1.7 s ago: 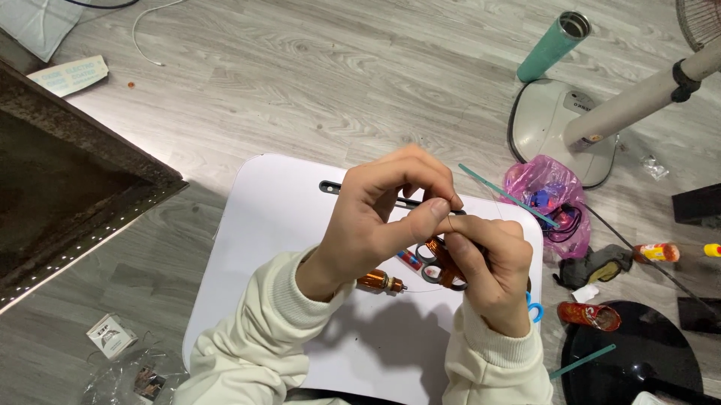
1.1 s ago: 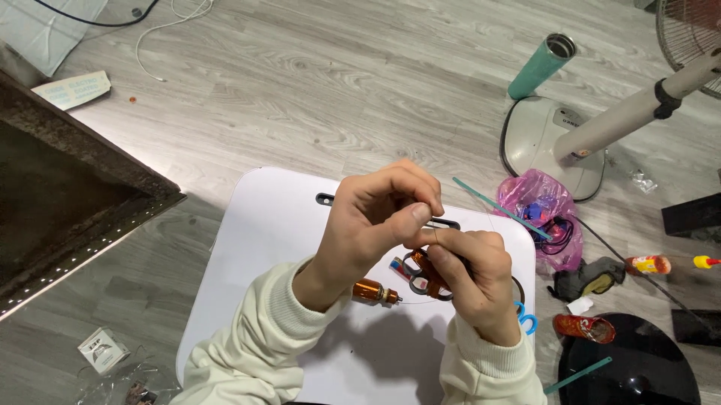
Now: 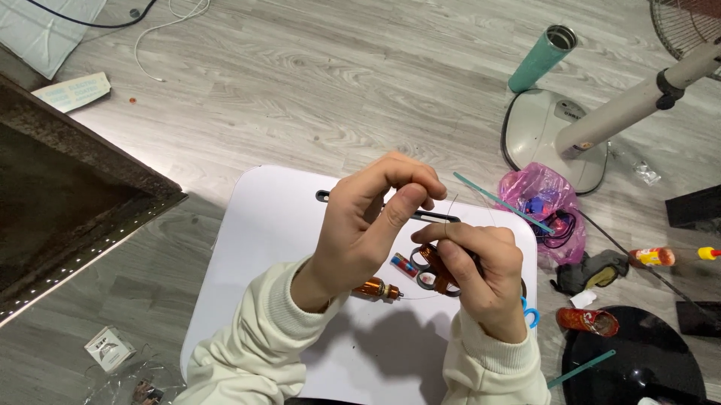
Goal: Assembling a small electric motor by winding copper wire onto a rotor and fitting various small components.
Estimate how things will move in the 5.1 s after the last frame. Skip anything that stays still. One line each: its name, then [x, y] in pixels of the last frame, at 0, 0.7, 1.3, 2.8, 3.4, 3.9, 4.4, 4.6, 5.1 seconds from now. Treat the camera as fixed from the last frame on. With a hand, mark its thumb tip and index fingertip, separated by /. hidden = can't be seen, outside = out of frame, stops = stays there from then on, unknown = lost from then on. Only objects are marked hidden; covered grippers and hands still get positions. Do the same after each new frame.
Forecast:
copper-wound metal motor frame with rings: [437, 270] [433, 270] [425, 270] [425, 274] [416, 276] [446, 252] [475, 227] [466, 203] [466, 212]
left hand: [416, 188]/[434, 193] [428, 210]/[443, 203] [424, 210]/[429, 213] [440, 218]/[446, 219] [401, 203]/[413, 208] [404, 178]/[409, 193] [490, 246]/[479, 221] [478, 224]/[473, 190] [459, 219]/[486, 201]
right hand: [446, 239]/[419, 242] [442, 239]/[417, 242] [431, 242]/[408, 253] [429, 239]/[407, 259] [420, 246]/[391, 253] [463, 225]/[432, 220] [517, 213]/[488, 189] [513, 209]/[496, 185] [486, 236]/[463, 241]

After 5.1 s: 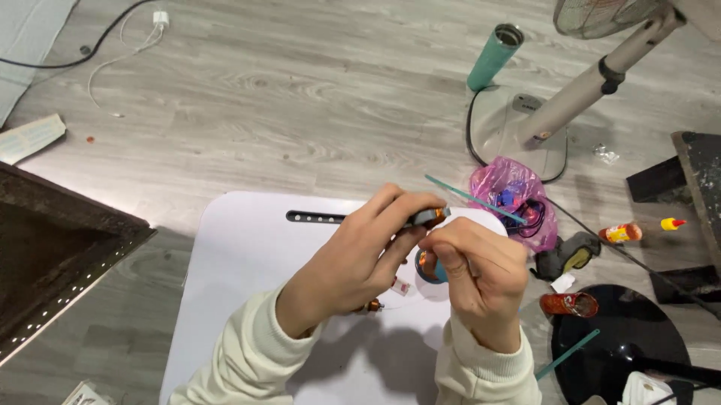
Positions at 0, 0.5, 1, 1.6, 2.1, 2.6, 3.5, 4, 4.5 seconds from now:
copper-wound metal motor frame with rings: [424, 218] [418, 245] [345, 237] [273, 273] [364, 341] [364, 334] [387, 294] [372, 260] [333, 250]
blue-handled scissors: [497, 314] [497, 314] [497, 314] [497, 314] [516, 338] [488, 333] [452, 352] [414, 280] [408, 298]
left hand: [417, 226]/[441, 205] [433, 264]/[439, 245] [373, 242]/[370, 245] [306, 269]/[298, 271] [387, 338]/[382, 341] [390, 335]/[383, 341] [410, 297]/[409, 304] [392, 261]/[394, 268] [362, 247]/[368, 254]
right hand: [441, 240]/[423, 247] [466, 223]/[458, 233] [585, 202]/[559, 223] [396, 378]/[390, 372] [514, 325]/[502, 304] [502, 332]/[500, 319] [474, 396]/[451, 352] [425, 294]/[428, 283] [424, 308]/[419, 275]

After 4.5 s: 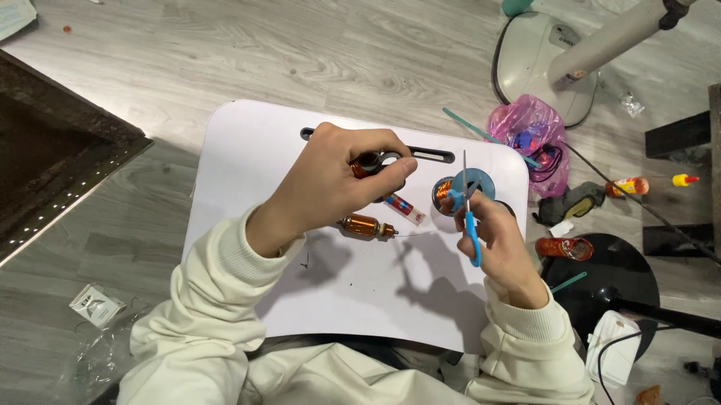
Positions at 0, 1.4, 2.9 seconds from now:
copper-wound metal motor frame with rings: [374, 164] [383, 187] [347, 176]
blue-handled scissors: [469, 216] [474, 214] [464, 242]
left hand: [408, 162]/[413, 171] [415, 191]/[416, 201] [365, 162]/[350, 177]
right hand: [454, 236]/[446, 205] [449, 240]/[452, 230] [492, 259]/[496, 249]

